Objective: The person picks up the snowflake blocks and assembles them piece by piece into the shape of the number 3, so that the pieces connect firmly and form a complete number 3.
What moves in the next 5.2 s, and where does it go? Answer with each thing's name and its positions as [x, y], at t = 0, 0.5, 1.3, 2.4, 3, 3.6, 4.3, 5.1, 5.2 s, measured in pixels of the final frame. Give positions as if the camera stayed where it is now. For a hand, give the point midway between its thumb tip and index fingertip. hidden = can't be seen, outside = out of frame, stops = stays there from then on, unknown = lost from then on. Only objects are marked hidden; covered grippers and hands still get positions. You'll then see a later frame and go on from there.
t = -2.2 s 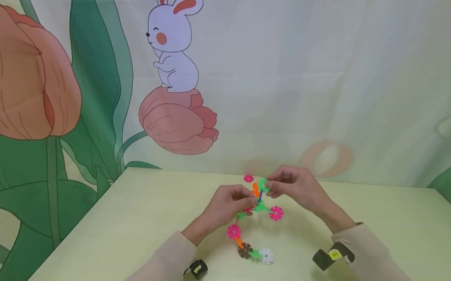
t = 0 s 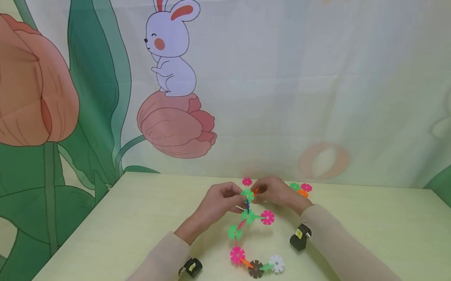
left hand: [244, 194] [245, 194] [247, 194] [248, 194] [248, 195] [249, 196] [249, 190] stops
right hand: [250, 192] [257, 192] [262, 182] [261, 185] [259, 186] [257, 187] [253, 185] [254, 183] [256, 180]

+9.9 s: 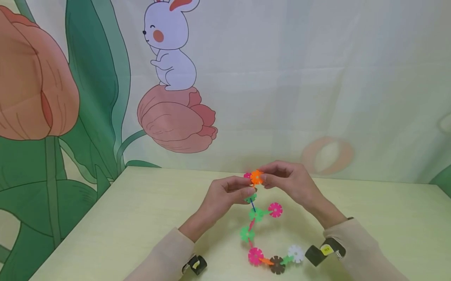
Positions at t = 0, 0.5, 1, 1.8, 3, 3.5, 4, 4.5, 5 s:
multicolored snowflake block chain: [256, 214] [255, 217] [253, 221] [246, 220] [247, 221] [248, 221] [248, 221] [249, 222] [252, 225]
orange snowflake block: [253, 187] [251, 189] [247, 193] [242, 192] [242, 192] [243, 192] [244, 192] [246, 194] [248, 195]
orange snowflake block: [256, 177] [255, 180] [250, 183] [245, 182] [246, 184] [247, 183] [247, 183] [249, 184] [252, 185]
pink snowflake block: [247, 175] [247, 175] [247, 175] [247, 175] hidden hidden [259, 170] [266, 174] [268, 179]
left hand: [252, 183] [249, 179] [246, 181] [241, 179] [241, 180] [242, 179] [243, 180] [245, 181] [250, 182]
right hand: [258, 173] [255, 175] [261, 171] [253, 171] [250, 179] [253, 184] [256, 170] [263, 174] [265, 179]

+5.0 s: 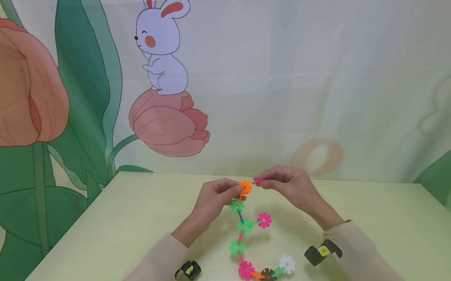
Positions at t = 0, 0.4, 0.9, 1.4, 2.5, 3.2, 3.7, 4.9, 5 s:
orange snowflake block: [245, 187] [245, 188] [244, 188] [244, 188] [245, 190] [245, 190] [245, 191] [237, 194] [237, 194]
pink snowflake block: [259, 180] [257, 182] [257, 183] [256, 183] [255, 186] [254, 187] [253, 187] [245, 182] [246, 182]
right hand: [257, 181] [255, 182] [254, 182] [254, 182] [252, 184] [251, 183] [250, 184] [260, 169] [260, 171]

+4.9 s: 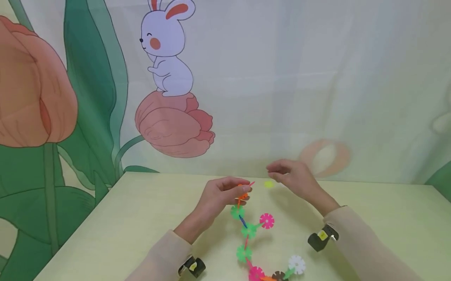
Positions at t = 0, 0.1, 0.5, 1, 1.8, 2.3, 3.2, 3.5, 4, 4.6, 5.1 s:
multicolored snowflake block chain: [249, 230] [249, 231] [248, 231] [248, 231] [250, 230] [250, 230] [250, 230] [250, 230] [254, 233] [259, 237] [258, 236]
orange snowflake block: [239, 204] [239, 204] [238, 203] [239, 203] [241, 202] [240, 202] [241, 202] [240, 202] [243, 206] [240, 216] [239, 214]
pink snowflake block: [250, 184] [251, 184] [249, 185] [250, 185] [252, 184] [251, 184] [251, 184] [250, 184] [251, 187] [243, 196] [242, 195]
yellow snowflake block: [268, 184] [268, 184] [268, 185] [268, 184] [264, 171] [260, 176] [257, 177] [257, 178] [256, 180] [249, 186] [249, 186]
right hand: [265, 171] [266, 172] [265, 182] [267, 184] [264, 168] [261, 172] [259, 174] [259, 176] [257, 177] [260, 174] [296, 186]

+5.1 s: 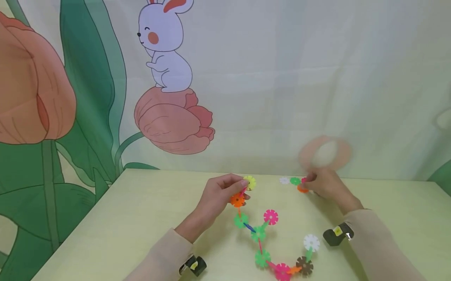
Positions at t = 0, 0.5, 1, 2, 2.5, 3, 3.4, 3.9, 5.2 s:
orange snowflake block: [302, 189] [302, 186] [266, 174] [255, 179] stops
right hand: [297, 182] [295, 183] [265, 172] [257, 177] [257, 175] [256, 177] [262, 171] [284, 166] [300, 180]

